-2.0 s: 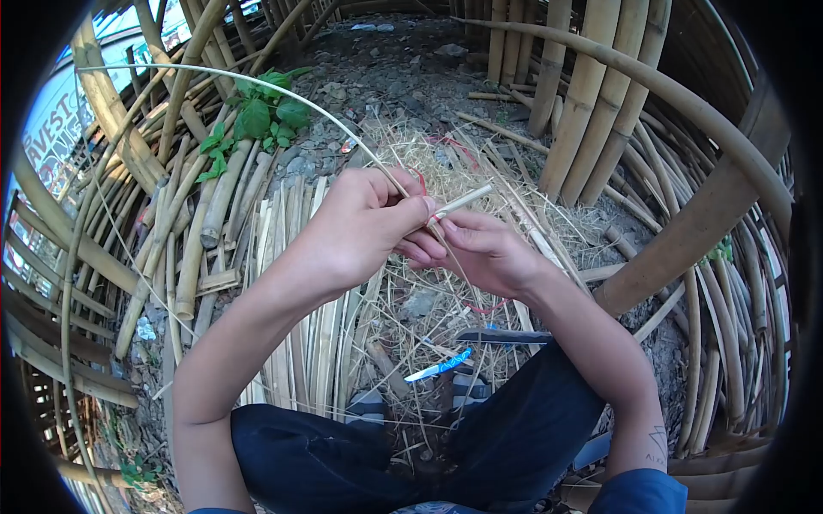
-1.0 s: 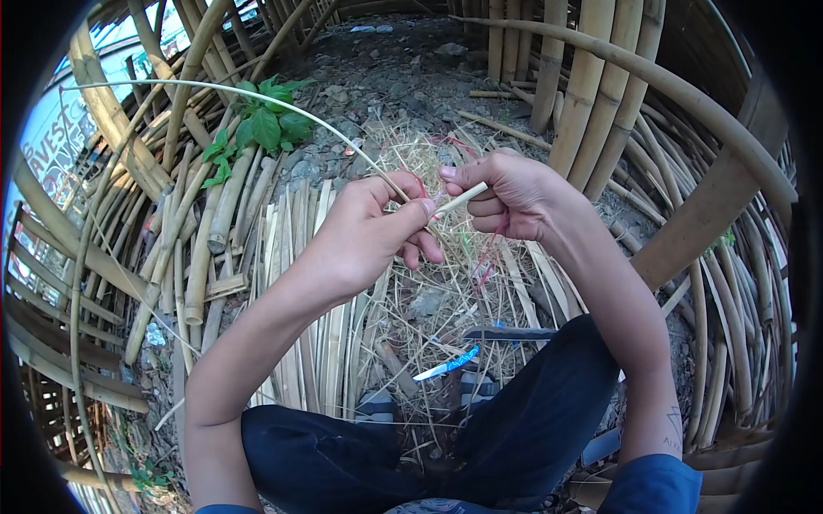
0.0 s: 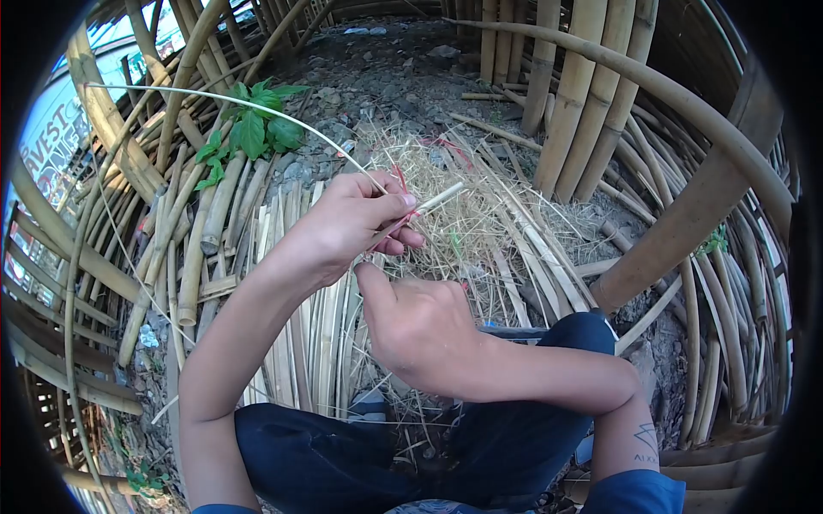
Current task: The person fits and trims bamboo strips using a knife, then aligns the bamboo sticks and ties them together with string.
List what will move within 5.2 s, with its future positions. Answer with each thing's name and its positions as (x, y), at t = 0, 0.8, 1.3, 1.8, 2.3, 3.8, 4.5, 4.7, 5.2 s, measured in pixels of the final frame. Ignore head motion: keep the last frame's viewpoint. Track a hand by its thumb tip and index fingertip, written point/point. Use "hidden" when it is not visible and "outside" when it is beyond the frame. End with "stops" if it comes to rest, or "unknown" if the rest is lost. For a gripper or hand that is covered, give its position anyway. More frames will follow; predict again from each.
bamboo frame of a curved strip crossed with a straight stick: (356, 164) (365, 168) (364, 171) (362, 171) (372, 173) (365, 167) (388, 174) (387, 174) (379, 159)
pink plastic string: (400, 221) (415, 221) (411, 225) (412, 229) (421, 231) (419, 230) (439, 231) (442, 234) (482, 224)
left hand: (415, 198)/(412, 210) (404, 220)/(410, 224) (401, 230)/(407, 224) (396, 230)/(405, 224) (407, 231)/(417, 228) (405, 226)/(413, 228) (428, 227)/(434, 223) (430, 231)/(429, 227) (430, 216)/(422, 218)
right hand: (380, 302)/(367, 276) (384, 285)/(379, 254) (385, 291)/(381, 269) (405, 246)/(393, 243) (375, 253)/(377, 259) (408, 227)/(382, 221) (523, 182)/(526, 219) (487, 200)/(494, 222) (555, 221)/(541, 236)

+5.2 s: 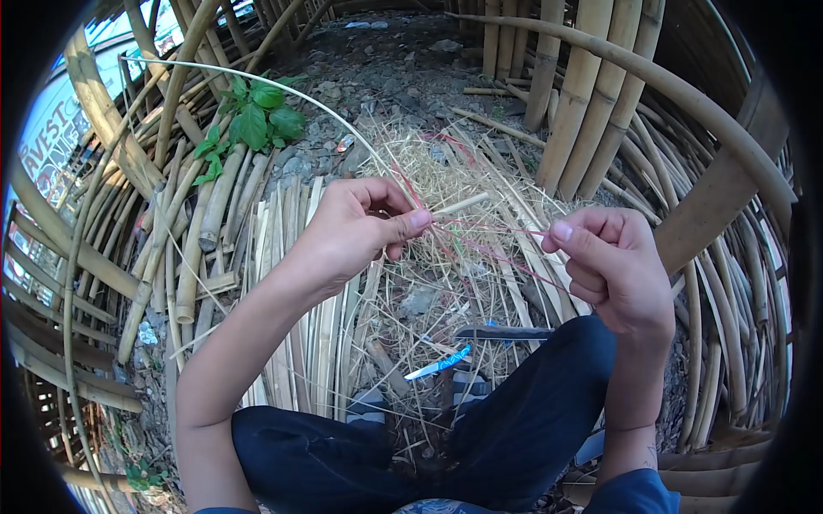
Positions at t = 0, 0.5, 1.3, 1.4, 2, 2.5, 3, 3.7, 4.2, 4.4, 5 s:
bamboo frame of a curved strip crossed with a straight stick: (377, 157) (366, 159) (361, 161) (361, 160) (340, 157) (337, 157) (316, 157) (346, 165) (344, 173) (346, 178) (351, 194)
pink plastic string: (486, 229) (445, 292) (408, 322) (407, 323) (400, 322) (381, 330) (371, 321) (389, 222) (381, 227) (382, 229) (398, 230)
left hand: (430, 219)/(422, 221) (420, 211)/(409, 215) (406, 204)/(396, 210) (407, 205)/(397, 212) (384, 192)/(376, 201) (377, 186)/(369, 194) (358, 172)/(350, 185) (396, 187)/(388, 194) (393, 196)/(384, 201) (393, 200)/(383, 206) (397, 241)/(396, 231)
right hand: (565, 228)/(550, 243) (486, 408)/(490, 402) (424, 492)/(420, 448) (420, 493)/(407, 458) (429, 481)/(436, 475) outside/(370, 513) outside/(390, 475) (395, 233)/(389, 231) (370, 285)/(368, 252) (370, 293)/(365, 259) (373, 284)/(372, 272)

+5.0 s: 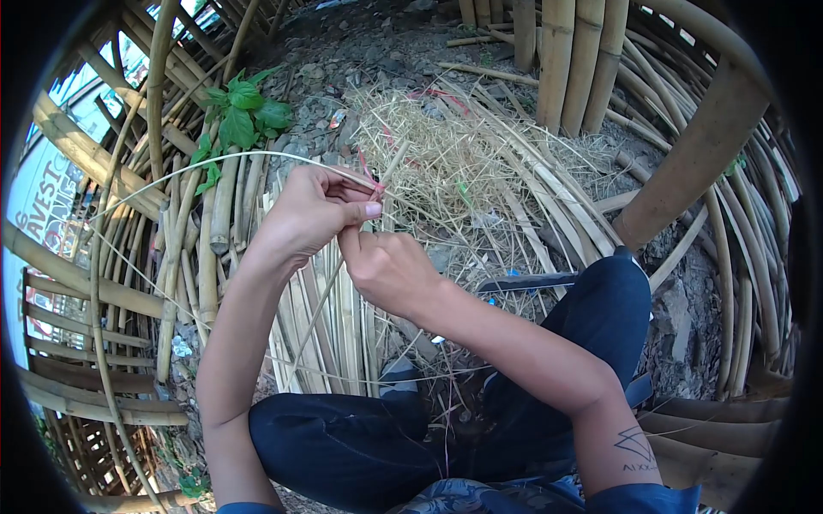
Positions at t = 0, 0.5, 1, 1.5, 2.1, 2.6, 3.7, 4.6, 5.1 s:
bamboo frame of a curved strip crossed with a straight stick: (319, 164) (316, 168) (325, 184) (327, 200) (314, 197) (306, 192) (305, 183) (334, 193) (359, 181)
pink plastic string: (377, 190) (378, 196) (396, 206) (396, 219) (380, 211) (382, 189) (376, 192) (395, 186) (432, 160)
left hand: (376, 201)/(375, 192) (364, 203)/(375, 193) (365, 209)/(382, 203) (376, 222)/(386, 216) (367, 217)/(377, 210) (346, 196)/(359, 208) (345, 190)/(366, 196) (394, 225)/(406, 214) (401, 227)/(408, 224)
right hand: (363, 252)/(360, 239) (378, 269)/(375, 248) (386, 226)/(346, 202) (389, 246)/(380, 248) (412, 168)/(416, 185) (424, 156)/(437, 157) (469, 105)/(484, 104) (406, 189)/(415, 188) (434, 127)/(442, 133)

